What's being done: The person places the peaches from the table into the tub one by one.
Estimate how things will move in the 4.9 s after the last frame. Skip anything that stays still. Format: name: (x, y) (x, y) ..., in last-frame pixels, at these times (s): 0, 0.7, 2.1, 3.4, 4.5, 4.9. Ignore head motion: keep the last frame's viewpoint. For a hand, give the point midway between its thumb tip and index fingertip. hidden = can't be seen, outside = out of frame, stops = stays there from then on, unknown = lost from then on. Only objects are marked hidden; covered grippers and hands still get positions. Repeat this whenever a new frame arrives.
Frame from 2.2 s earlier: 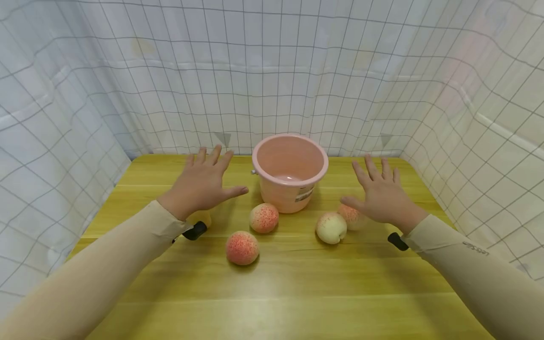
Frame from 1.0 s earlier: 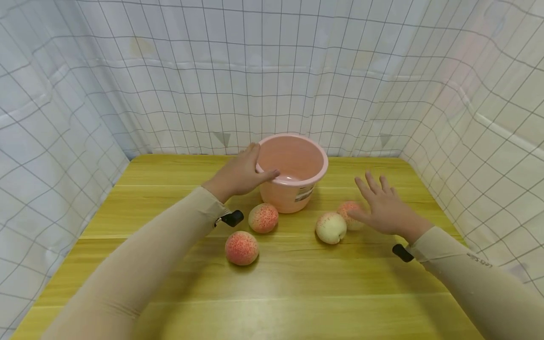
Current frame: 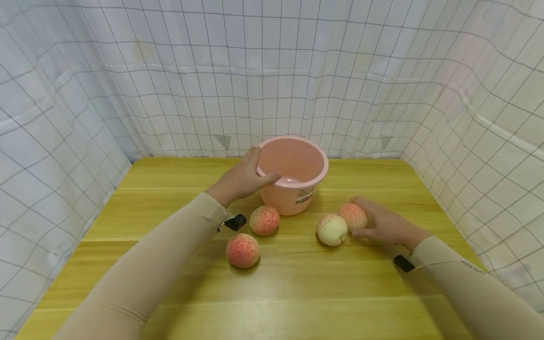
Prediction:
red-speckled peach: (353, 217) (353, 218) (353, 217) (353, 169) (314, 154) (307, 153)
right hand: (342, 215) (342, 217) (341, 217) (340, 171) (302, 156) (293, 156)

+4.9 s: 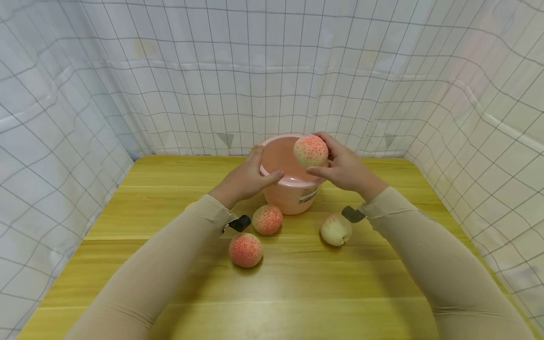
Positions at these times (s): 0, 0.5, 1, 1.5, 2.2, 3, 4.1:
red-speckled peach: (311, 152) (305, 152) (304, 153) (298, 177) hidden hidden hidden
right hand: (297, 155) (293, 155) (293, 155) (297, 151) (310, 156) (323, 175) (324, 216)

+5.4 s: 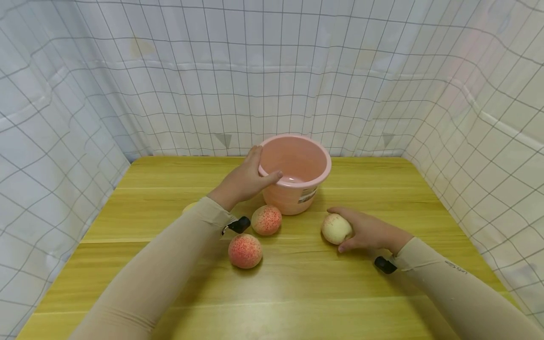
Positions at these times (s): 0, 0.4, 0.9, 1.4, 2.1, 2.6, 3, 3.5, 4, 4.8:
pale cream peach: (337, 229) (337, 228) (337, 229) (336, 229) (339, 220) (347, 206) (352, 196) (353, 183) (351, 173) (337, 158)
right hand: (323, 228) (323, 229) (322, 230) (322, 230) (326, 220) (333, 206) (337, 197) (338, 183) (335, 174) (321, 159)

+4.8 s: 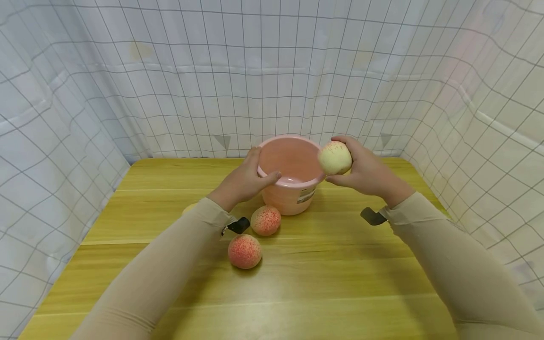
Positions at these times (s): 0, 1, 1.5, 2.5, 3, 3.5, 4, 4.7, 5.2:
pale cream peach: (335, 159) (308, 154) (305, 154) (301, 157) hidden hidden hidden hidden hidden
right hand: (320, 160) (294, 155) (291, 155) (290, 156) (292, 151) (296, 152) (302, 156) (305, 158) (308, 158)

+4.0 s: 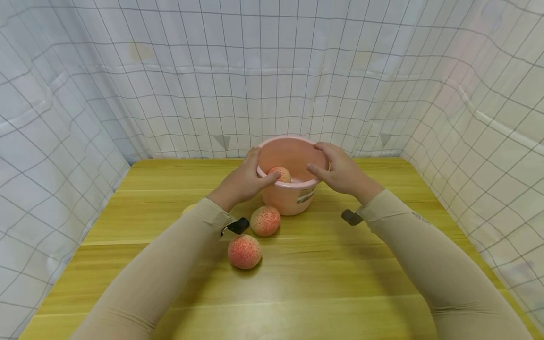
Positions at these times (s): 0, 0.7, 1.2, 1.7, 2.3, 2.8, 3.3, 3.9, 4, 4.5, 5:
yellow pear: (190, 209) (190, 209) (190, 209) (190, 209) (190, 209) (190, 209) (190, 209) (200, 220) stops
left hand: (263, 159) (263, 159) (262, 158) (259, 159) (234, 165) (203, 187) (192, 214) (194, 218) stops

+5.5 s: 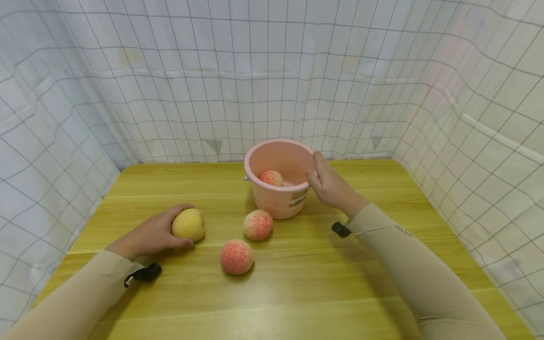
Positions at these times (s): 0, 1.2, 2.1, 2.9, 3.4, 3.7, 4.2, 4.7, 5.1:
yellow pear: (188, 225) (190, 210) (203, 184) (223, 162) (241, 149) (251, 149) (263, 150) (269, 152) (270, 153)
left hand: (187, 225) (189, 209) (202, 184) (221, 162) (239, 150) (250, 151) (261, 153) (267, 154) (268, 155)

